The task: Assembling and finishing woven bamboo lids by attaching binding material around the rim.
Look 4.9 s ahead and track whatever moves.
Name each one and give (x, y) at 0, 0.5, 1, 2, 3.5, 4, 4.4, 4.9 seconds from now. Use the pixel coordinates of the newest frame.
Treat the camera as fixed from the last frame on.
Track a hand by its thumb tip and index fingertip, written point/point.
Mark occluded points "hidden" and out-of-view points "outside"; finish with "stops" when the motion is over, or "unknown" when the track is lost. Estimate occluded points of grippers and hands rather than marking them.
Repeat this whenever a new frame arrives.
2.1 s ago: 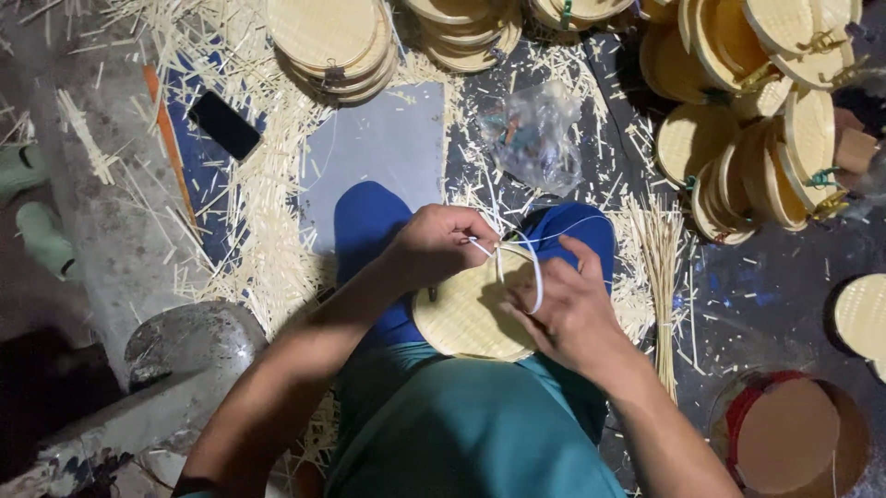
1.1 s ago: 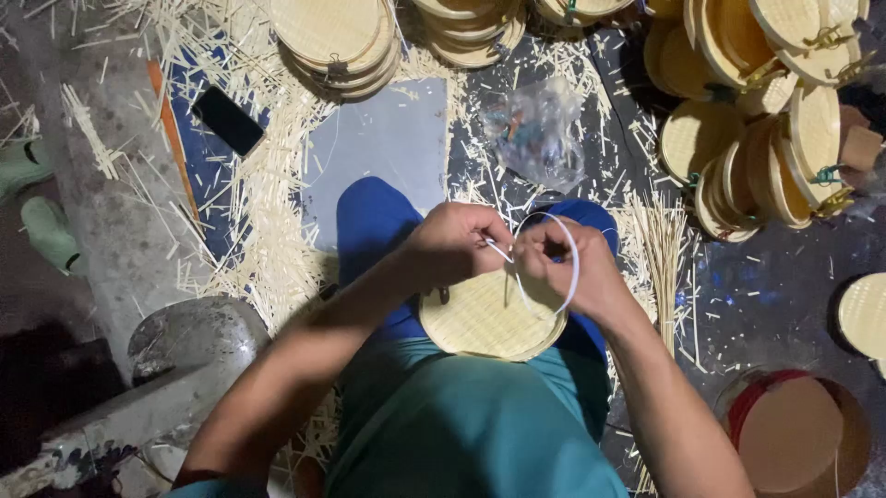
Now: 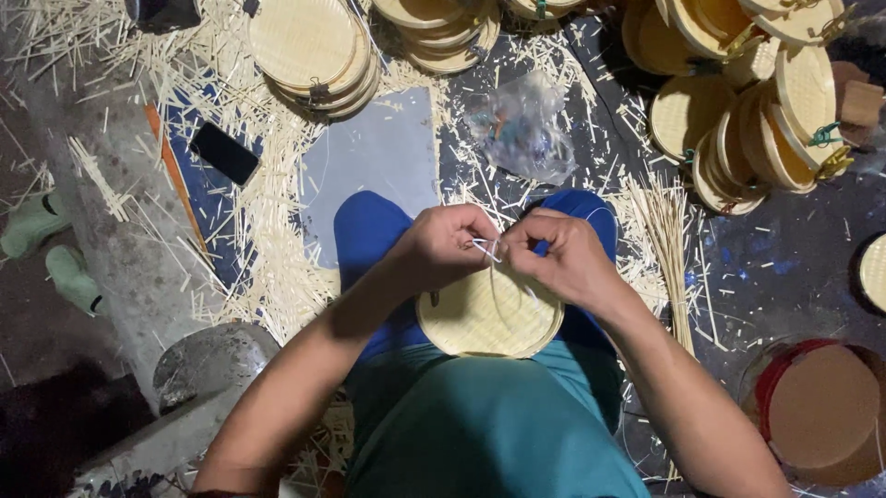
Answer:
white plastic binding strip: (494, 259) (505, 266) (509, 192) (550, 189) (564, 225) (553, 233) (537, 249) (537, 244)
left hand: (493, 259)/(498, 243) (476, 251)/(480, 246) (491, 251)/(484, 247) (497, 259)/(489, 228) (500, 256)/(497, 248) (497, 255)/(490, 247) (496, 256)/(489, 247) (482, 247)/(480, 247)
right hand: (510, 253)/(511, 254) (521, 281)/(507, 245) (501, 239)/(513, 239) (532, 232)/(526, 236) (513, 256)/(524, 262) (512, 249)/(514, 250) (505, 258)/(511, 260) (514, 272)/(504, 239)

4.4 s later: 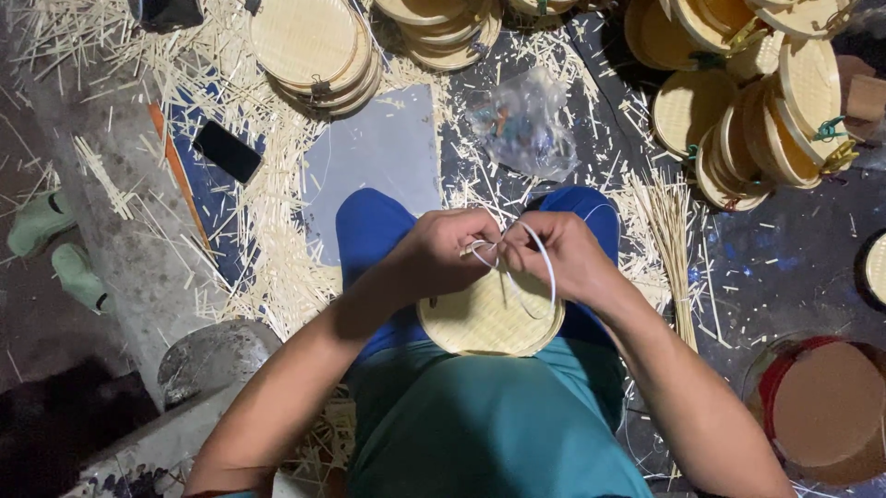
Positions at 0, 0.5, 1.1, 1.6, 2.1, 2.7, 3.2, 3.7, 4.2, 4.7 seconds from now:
white plastic binding strip: (540, 246) (539, 241) (507, 182) (504, 209) (492, 207) (469, 238) (472, 240) (468, 234) (496, 242) (421, 295)
left hand: (498, 254)/(490, 245) (484, 245)/(482, 244) (490, 249)/(484, 248) (496, 254)/(490, 256) (484, 242)/(478, 245) (483, 237)/(475, 240) (486, 244)/(479, 247) (482, 242)/(474, 245) (486, 243)/(480, 244) (492, 249)/(495, 249)
right hand: (507, 256)/(514, 257) (516, 270)/(506, 237) (498, 239)/(515, 233) (502, 227)/(523, 239) (487, 280)/(485, 266) (484, 307)/(481, 269) (484, 300)/(480, 277) (474, 326)/(471, 292) (491, 301)/(483, 280) (505, 277)/(498, 257)

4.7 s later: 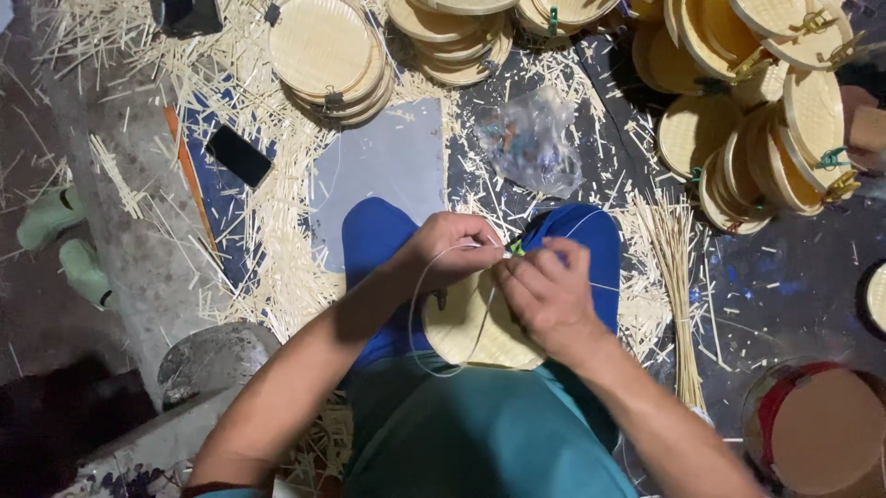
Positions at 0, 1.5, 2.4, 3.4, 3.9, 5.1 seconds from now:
round woven bamboo lid: (485, 310) (546, 279) (537, 277) (525, 259) (517, 255) (518, 251)
white plastic binding strip: (422, 297) (585, 332) (540, 283) (525, 280) (567, 334) (525, 280)
left hand: (493, 253)/(496, 254) (544, 291)/(542, 284) (543, 300)/(540, 287) (517, 283)/(506, 285) (512, 277)/(509, 280) (520, 285)/(509, 290)
right hand: (506, 281)/(499, 261) (576, 275)/(571, 281) (562, 277)/(557, 283) (577, 281)/(557, 274) (677, 414)/(683, 409) (533, 296)/(541, 283)

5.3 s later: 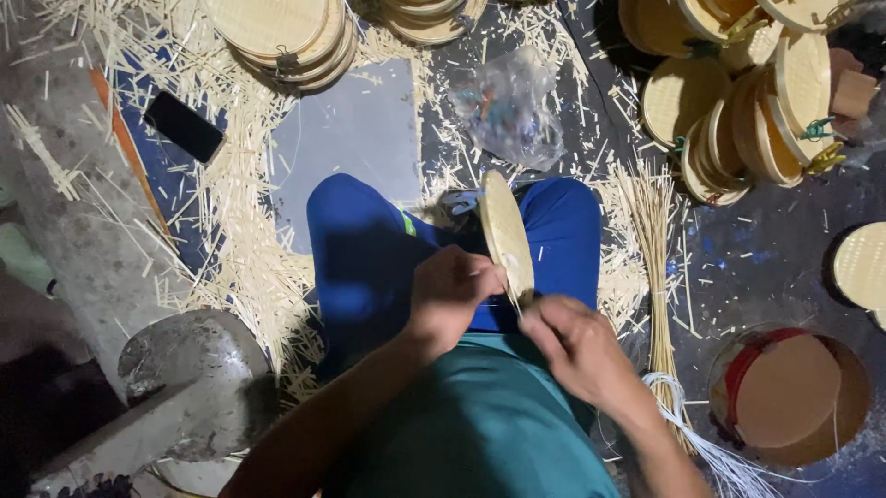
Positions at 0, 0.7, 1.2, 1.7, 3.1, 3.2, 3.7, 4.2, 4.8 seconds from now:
round woven bamboo lid: (507, 241) (515, 246) (533, 244) (555, 250) (514, 245) (515, 245) (515, 242) (514, 238) (544, 250)
white plastic binding strip: (509, 277) (508, 287) (489, 281) (514, 288) (490, 258) (485, 256) (496, 260) (500, 265) (539, 254)
left hand: (497, 272)/(489, 276) (495, 276)/(491, 276) (508, 285)/(495, 272) (527, 301)/(506, 247) (495, 263)/(483, 250) (495, 259)/(484, 252) (497, 256)/(483, 246) (499, 249)/(483, 244) (522, 265)/(533, 247)
right hand: (536, 323)/(539, 317) (521, 303)/(534, 304) (533, 299)/(508, 256) (539, 303)/(522, 287) (514, 293)/(527, 288) (515, 293)/(529, 291) (516, 296)/(528, 292) (516, 303)/(513, 284) (559, 302)/(562, 291)

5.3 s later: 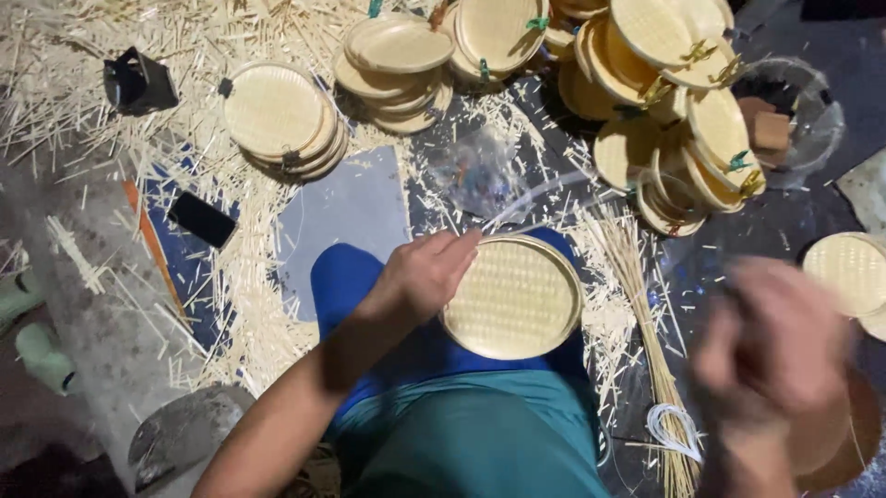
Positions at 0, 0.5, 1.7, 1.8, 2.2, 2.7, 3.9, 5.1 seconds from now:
round woven bamboo lid: (511, 296) (494, 321) (480, 317) (480, 317) (482, 317) (478, 317) (476, 315) (470, 317)
left hand: (470, 262)/(474, 237) (457, 262)/(476, 258) (463, 251)/(473, 249) (465, 252)/(476, 251) (464, 257)/(475, 253) (463, 255)/(473, 253) (442, 266)/(450, 247) (458, 249)/(466, 249)
right hand: (719, 289)/(728, 263) (541, 270)/(529, 273) (508, 254)/(504, 250) (505, 254)/(502, 252) (507, 256)/(501, 257) (494, 250)/(491, 254) (503, 278)/(481, 241) (490, 250)/(484, 253)

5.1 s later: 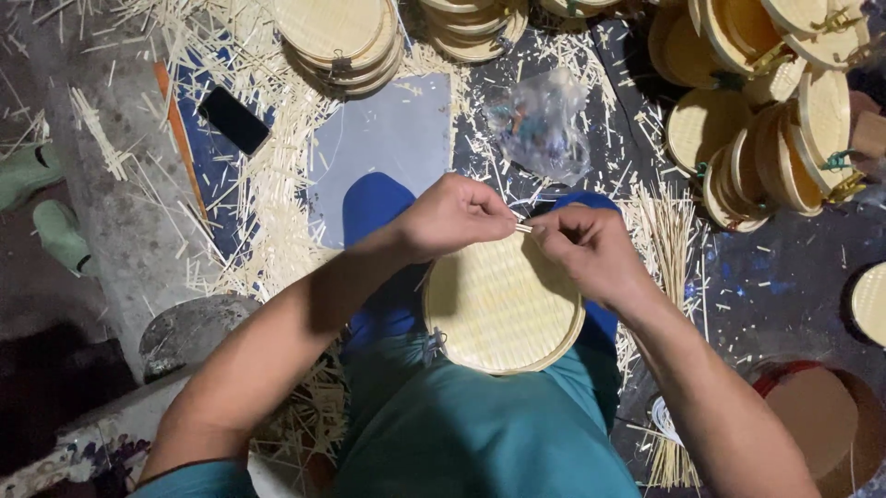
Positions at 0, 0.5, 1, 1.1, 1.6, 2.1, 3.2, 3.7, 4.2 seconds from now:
left hand: (506, 226)/(515, 227) (506, 227)/(509, 229) (497, 225)/(500, 227) (494, 221)/(498, 224) (501, 225)/(501, 226) (512, 224)/(513, 226) (478, 243)/(501, 217) (512, 226)/(512, 222) (509, 228)/(507, 229)
right hand: (539, 233)/(531, 235) (539, 254)/(537, 237) (504, 249)/(502, 230) (497, 249)/(499, 231) (442, 303)/(445, 290) (588, 222)/(583, 205) (541, 226)/(543, 243) (538, 229)/(542, 242) (526, 191)/(509, 171)

